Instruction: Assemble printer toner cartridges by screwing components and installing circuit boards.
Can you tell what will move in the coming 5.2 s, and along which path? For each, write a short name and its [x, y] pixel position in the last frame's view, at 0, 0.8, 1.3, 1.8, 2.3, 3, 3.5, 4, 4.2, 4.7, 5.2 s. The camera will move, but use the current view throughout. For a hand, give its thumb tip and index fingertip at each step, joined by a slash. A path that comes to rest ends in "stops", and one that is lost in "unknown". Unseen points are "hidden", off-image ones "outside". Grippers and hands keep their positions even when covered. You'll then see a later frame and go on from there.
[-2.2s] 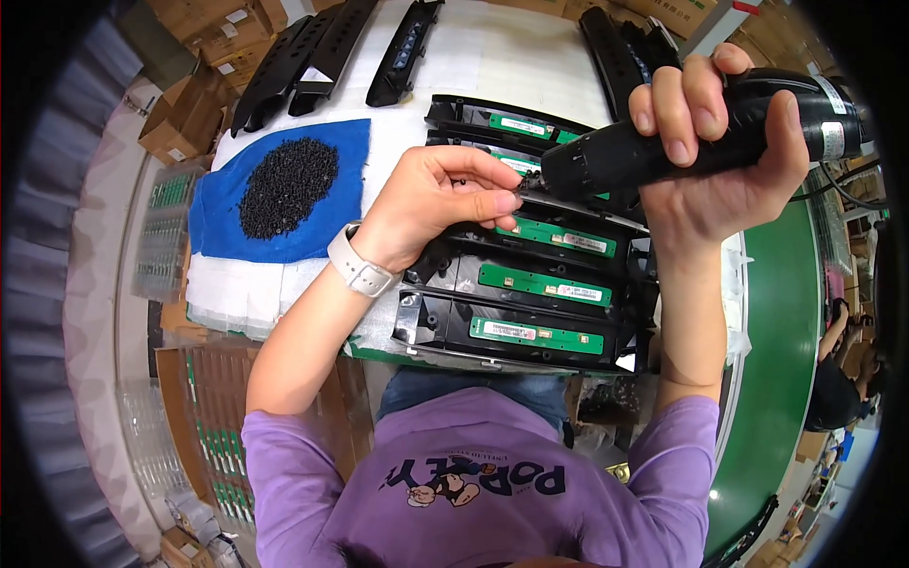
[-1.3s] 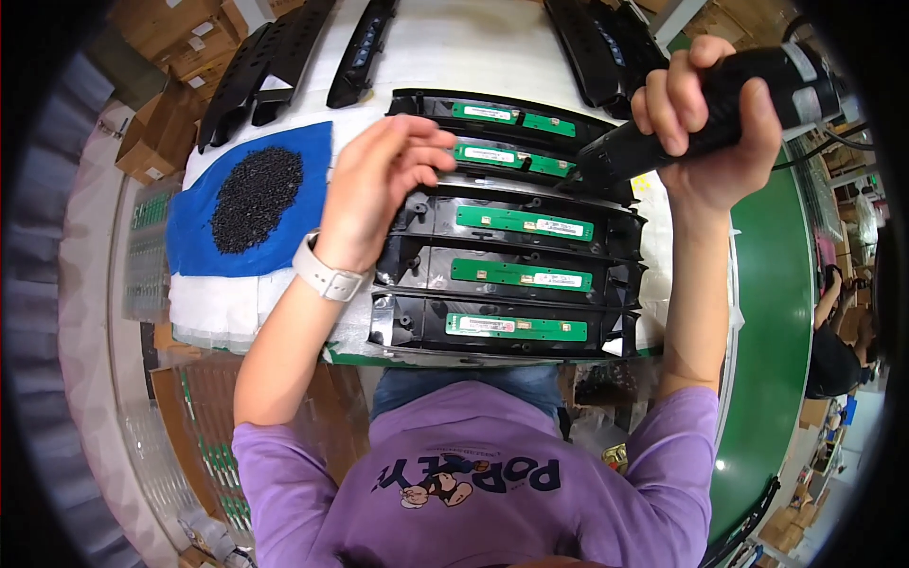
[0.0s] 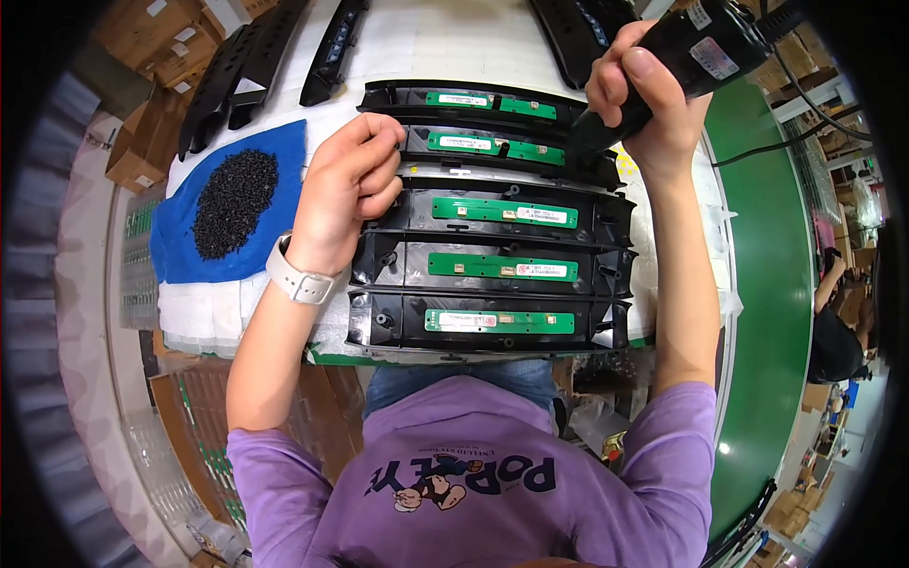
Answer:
black electric screwdriver: [668, 75] [729, 149] [706, 178] [698, 167] [667, 121] [632, 112] [671, 131] [688, 184] [633, 187] [756, 218] [784, 263]
left hand: [382, 121]/[404, 135] [465, 169]/[468, 156] [489, 199]/[495, 193] [495, 188]/[499, 195] [495, 244]/[484, 221] [499, 239]/[474, 232] [494, 226]/[469, 226] [364, 168]/[414, 140] [368, 197]/[423, 179] [402, 213]/[414, 219] [400, 217]/[402, 234]
right hand: [640, 58]/[617, 44] [844, 176]/[785, 77] [839, 217]/[779, 107] [829, 168]/[757, 84] [646, 125]/[589, 77] [565, 97]/[569, 103] [598, 142]/[562, 103] [667, 256]/[616, 232] [598, 261]/[557, 232] [807, 219]/[712, 222] [850, 259]/[774, 276]

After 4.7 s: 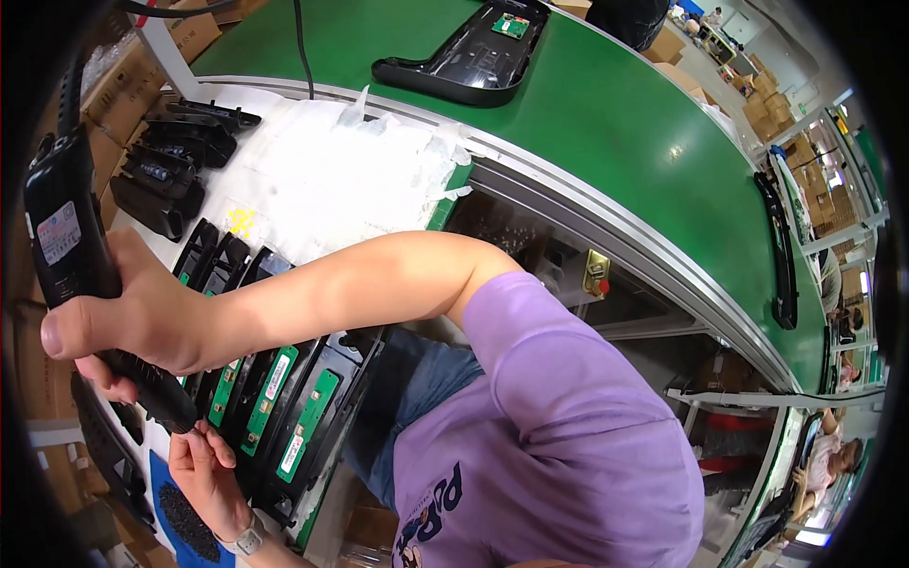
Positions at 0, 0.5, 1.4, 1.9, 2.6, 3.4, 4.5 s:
black electric screwdriver: [97, 295] [94, 297] [103, 363] [98, 394] [102, 426] [116, 341] [97, 446]
left hand: [188, 430]/[200, 421] [190, 432]/[208, 433] [162, 444]/[155, 426] [154, 440]/[156, 414] [157, 436]/[167, 422] [183, 426]/[193, 423] [177, 492]/[156, 502]
right hand: [52, 336]/[93, 359] [36, 329]/[74, 372] [66, 365]/[72, 351] [66, 391]/[80, 387] [98, 456]/[113, 429] [40, 252]/[41, 304] [53, 432]/[69, 447]

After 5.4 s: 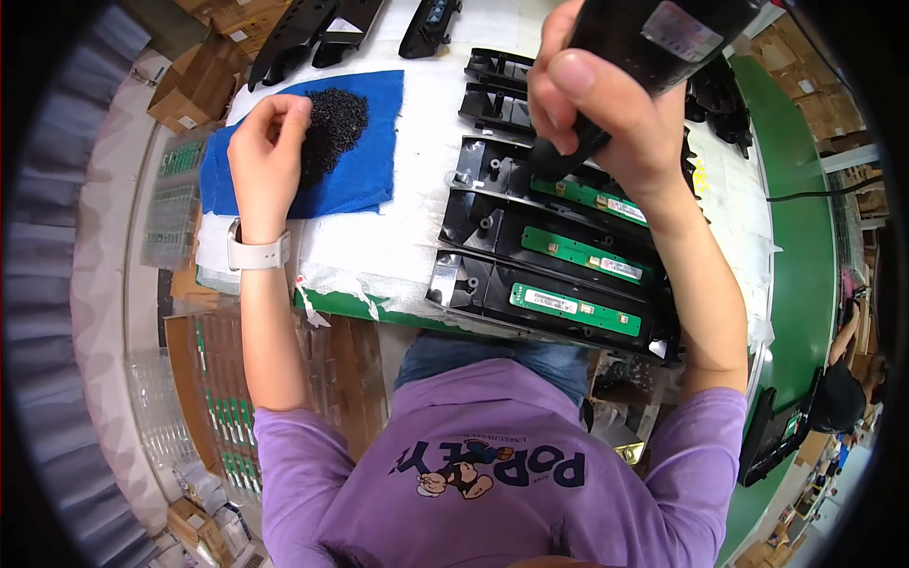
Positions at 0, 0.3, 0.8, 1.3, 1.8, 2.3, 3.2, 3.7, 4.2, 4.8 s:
black electric screwdriver: [625, 74] [630, 72] [797, 181] [787, 205] [799, 202] [784, 198] [780, 221] [758, 202] [757, 204] [765, 220]
left hand: [304, 102]/[304, 113] [296, 98]/[300, 114] [560, 130]/[565, 138] [600, 193]/[593, 186] [484, 105]/[496, 91] [489, 96]/[522, 106] [613, 163]/[598, 179] [608, 164]/[596, 177] [616, 158]/[604, 188] [569, 269]/[569, 252]
right hand: [540, 58]/[553, 72] [543, 97]/[550, 80] unknown

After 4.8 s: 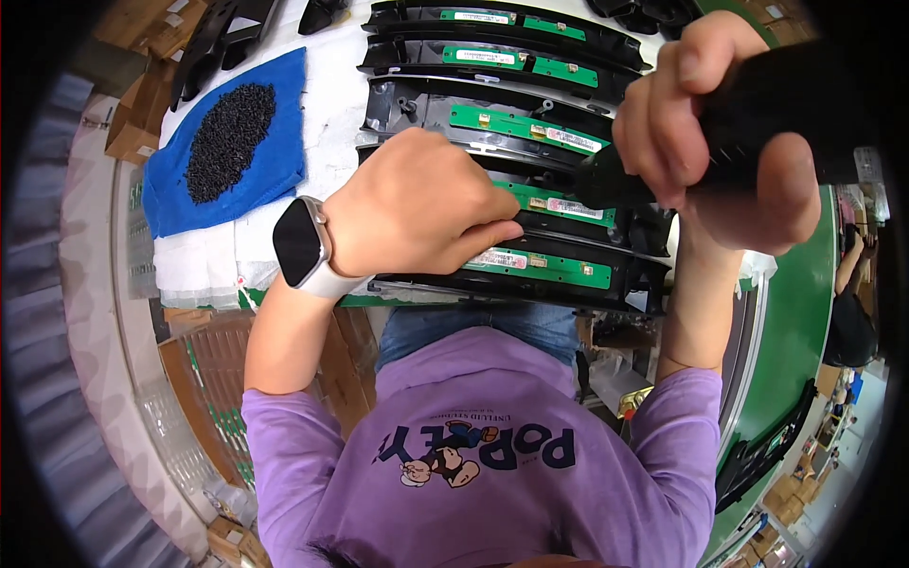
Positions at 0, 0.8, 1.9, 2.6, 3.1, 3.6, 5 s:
black electric screwdriver: [724, 135] [740, 141] [742, 104] [681, 55] [654, 23] [638, 14] [603, 28]
small black screw: hidden hidden [537, 120] [514, 153] hidden hidden hidden
left hand: [499, 230]/[498, 211] [500, 67]/[528, 118] [527, 130]/[526, 125] [497, 67]/[501, 65] [456, 48]/[480, 29] [447, 37]/[450, 40] [425, 89]/[381, 48]
right hand: [833, 222]/[695, 51] [868, 237]/[803, 80] unknown

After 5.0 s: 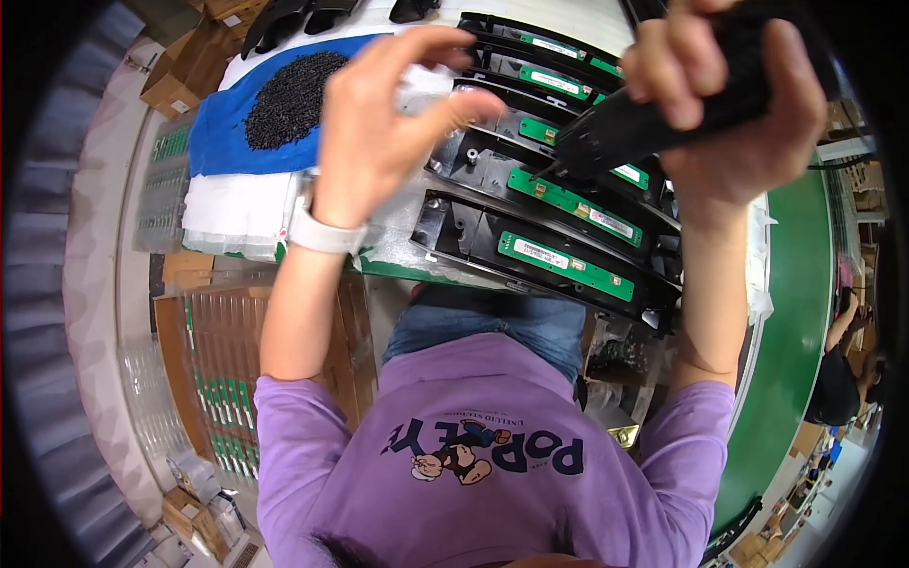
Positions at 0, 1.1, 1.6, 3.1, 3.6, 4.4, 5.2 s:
black electric screwdriver: [689, 97] [658, 49] [793, 179] [798, 228] [797, 232] [795, 286] [781, 358]
left hand: [500, 104]/[463, 53] [350, 62]/[363, 64] [532, 148]/[547, 153] [545, 236]/[552, 203] [542, 235]/[553, 206] [584, 244]/[603, 211] [579, 287]/[591, 263]
right hand: [787, 32]/outside [568, 63]/[555, 34] unknown

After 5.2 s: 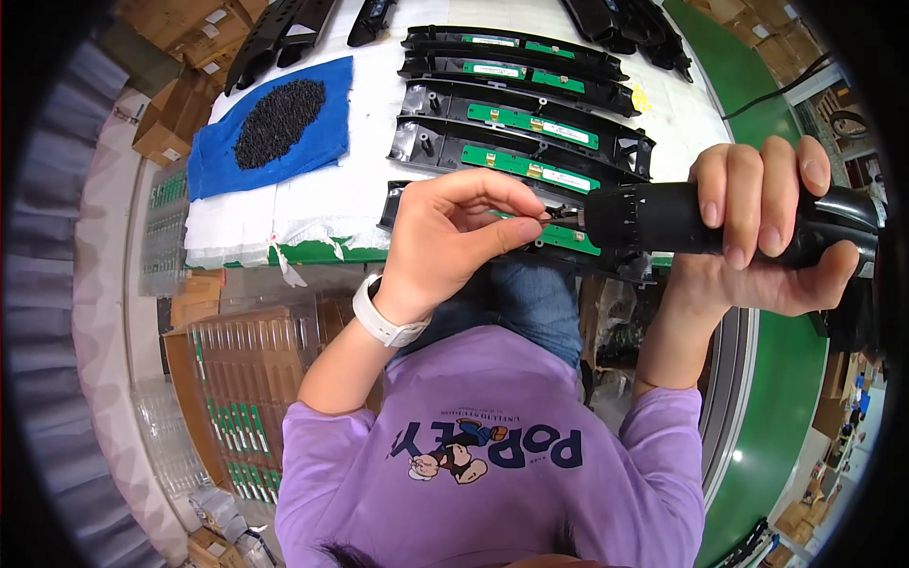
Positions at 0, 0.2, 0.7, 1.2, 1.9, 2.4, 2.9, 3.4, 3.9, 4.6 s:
black electric screwdriver: [736, 222] [723, 218] [693, 190] [650, 187] [742, 219] [746, 261] [734, 247] [694, 159] [676, 156] [678, 178]
small black screw: [544, 219] [537, 211] [551, 241] hidden hidden hidden hidden hidden hidden hidden
small black screw: hidden hidden hidden hidden hidden hidden hidden hidden [481, 173] [472, 192]
left hand: [531, 230]/[536, 205] [520, 222]/[523, 191] [506, 265]/[517, 214] [508, 259]/[514, 218] [528, 242]/[527, 202] [373, 130]/[357, 115] [270, 111]/[261, 116] [420, 138]/[430, 124] [462, 172]/[475, 165] [459, 158]/[486, 169]
right hand: [848, 293]/[819, 176] [847, 282]/[819, 161] [781, 215]/[690, 115] [676, 270]/[625, 167] [833, 291]/[795, 178] [816, 358]/[801, 234] [815, 329]/[780, 212] [840, 225]/[780, 96] [836, 269]/[800, 129] [826, 263]/[795, 148]

